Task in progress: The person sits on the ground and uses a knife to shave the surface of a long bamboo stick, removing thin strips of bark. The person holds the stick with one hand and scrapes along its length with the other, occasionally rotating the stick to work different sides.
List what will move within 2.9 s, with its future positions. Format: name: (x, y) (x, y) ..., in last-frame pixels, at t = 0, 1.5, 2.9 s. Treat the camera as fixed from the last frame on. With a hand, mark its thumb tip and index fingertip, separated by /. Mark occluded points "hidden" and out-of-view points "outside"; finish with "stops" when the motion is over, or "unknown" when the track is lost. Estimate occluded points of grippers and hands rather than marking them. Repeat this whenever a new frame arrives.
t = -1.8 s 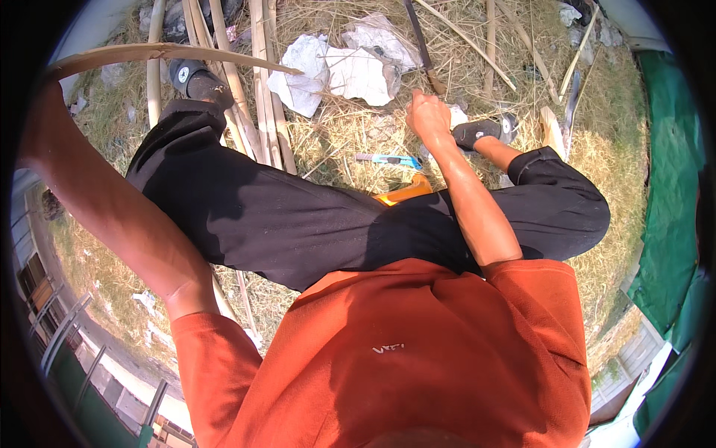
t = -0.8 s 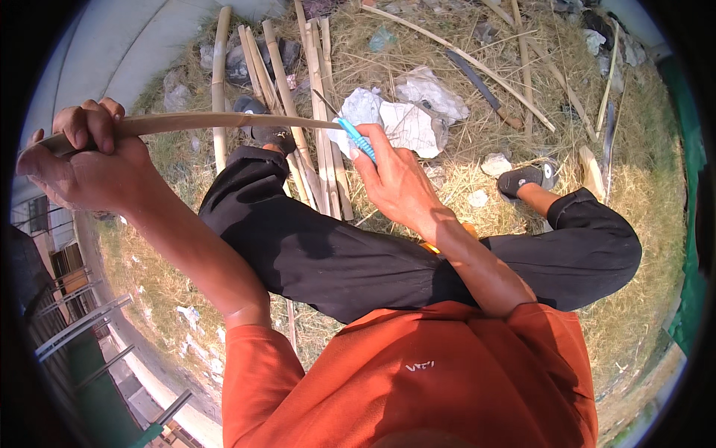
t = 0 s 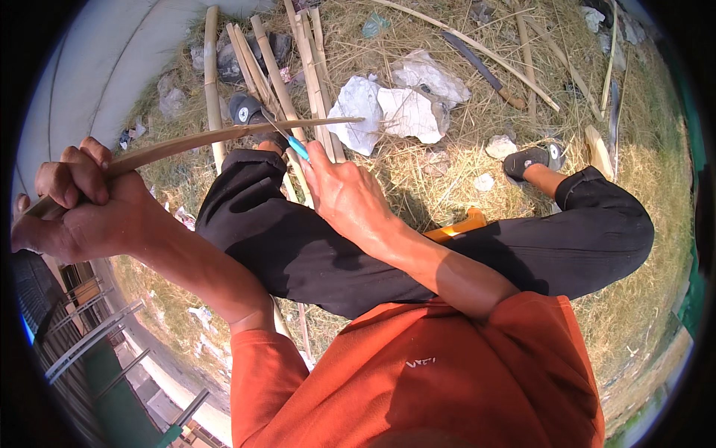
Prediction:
long split bamboo stick: (201, 139) (219, 135) (227, 144)
small blue-handled knife: (291, 140) (375, 140) (351, 130)
right hand: (306, 171)/(313, 158) (378, 155)/(383, 167) (355, 144)/(361, 150)

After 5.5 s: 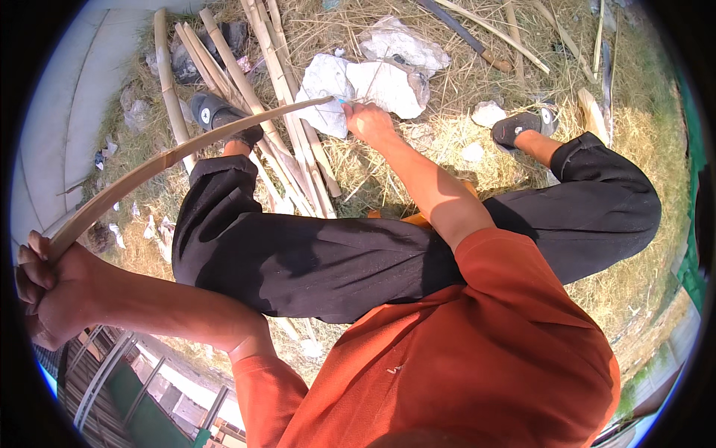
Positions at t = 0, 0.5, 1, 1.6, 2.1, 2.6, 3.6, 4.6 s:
long split bamboo stick: (162, 161) (152, 158) (143, 170) (137, 173) (155, 159) (162, 158) (163, 162) (172, 161)
small blue-handled knife: (340, 100) (346, 107) (353, 119) (294, 109) (332, 110) (335, 111) stops
right hand: (345, 106)/(358, 112) (348, 111)/(358, 123) (353, 115)/(363, 123) (309, 122)/(324, 134) (338, 115)/(346, 128) (341, 118)/(347, 132) (342, 114)/(349, 130) (344, 121)/(351, 133)

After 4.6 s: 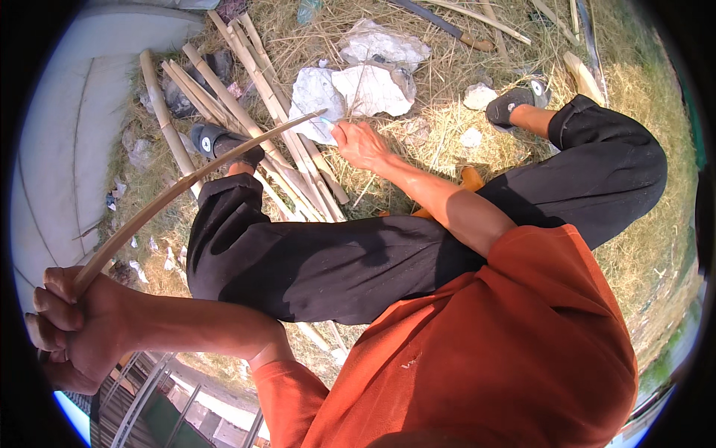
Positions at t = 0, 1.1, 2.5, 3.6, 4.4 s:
long split bamboo stick: (173, 192) (171, 192) (173, 195) (103, 224) (150, 195)
small blue-handled knife: (330, 123) (335, 127) (340, 132) (309, 114) (341, 118)
right hand: (337, 130)/(346, 140) (338, 129)/(350, 141) (342, 141)/(353, 147) (317, 120)/(331, 132) (343, 121)/(358, 129)

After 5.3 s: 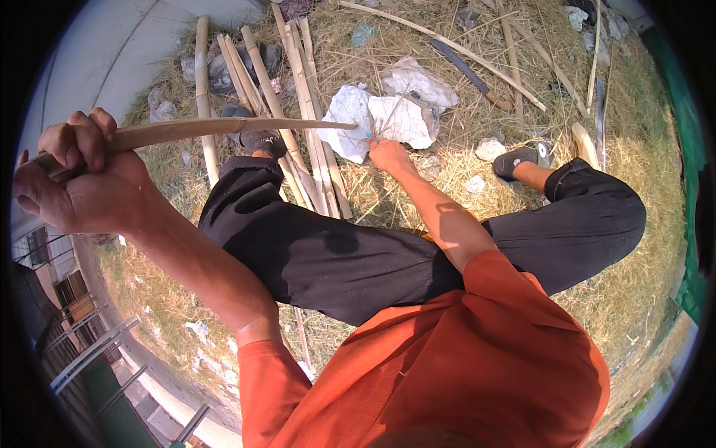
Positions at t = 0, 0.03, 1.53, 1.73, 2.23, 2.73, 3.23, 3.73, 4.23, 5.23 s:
long split bamboo stick: (201, 128) (195, 127) (226, 140) (229, 139) (223, 134) (226, 130) (188, 138) (152, 154) (151, 162) (180, 146)
small blue-handled knife: (366, 139) (364, 133) (353, 143) (339, 140) (359, 138) (368, 144) (369, 139) (282, 134) (270, 143) (296, 126)
right hand: (368, 135)/(375, 147) (365, 132)/(372, 144) (350, 147)/(358, 168) (350, 145)/(357, 159) (362, 146)/(369, 160) (371, 144)/(377, 156) (368, 144)/(375, 154) (292, 144)/(308, 164) (286, 157)/(302, 177) (316, 142)/(328, 165)

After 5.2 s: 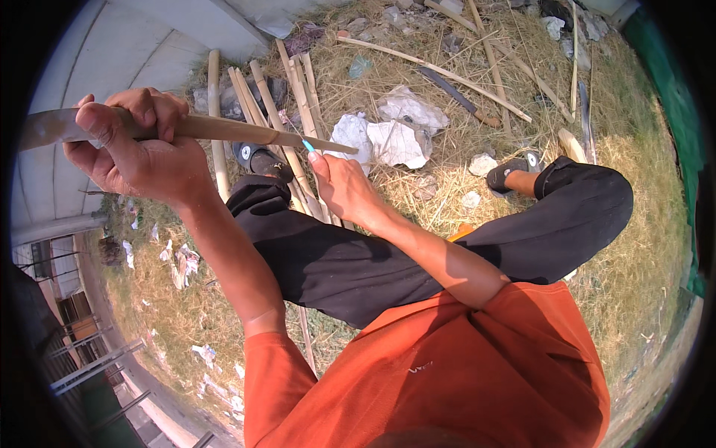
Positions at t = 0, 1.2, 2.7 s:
long split bamboo stick: (224, 129) (249, 127) (248, 133)
small blue-handled knife: (305, 142) (342, 158) (318, 151)
left hand: (84, 120)/(95, 104) (88, 109)/(121, 119) (87, 122)/(122, 145)
right hand: (323, 155)/(334, 177) (344, 164)/(352, 184) (334, 162)/(346, 182)

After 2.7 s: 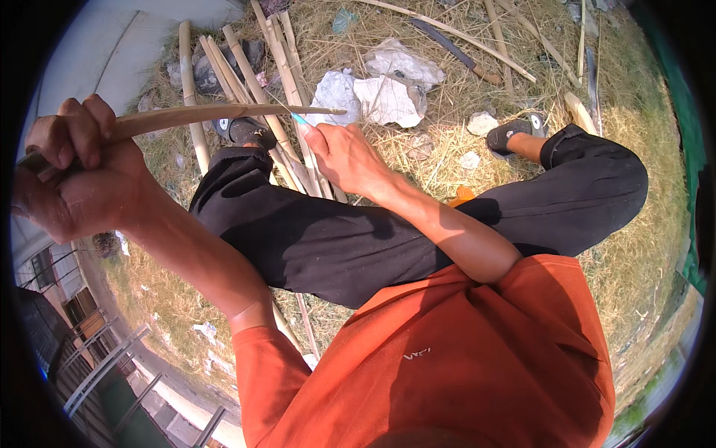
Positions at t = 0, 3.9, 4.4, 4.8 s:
long split bamboo stick: (196, 113) (181, 106) (133, 115) (73, 109)
small blue-handled knife: (295, 116) (351, 116) (324, 74) (161, 91)
right hand: (314, 128)/(330, 148) (358, 121)/(368, 131) (329, 85)/(330, 110) (174, 110)/(204, 134)

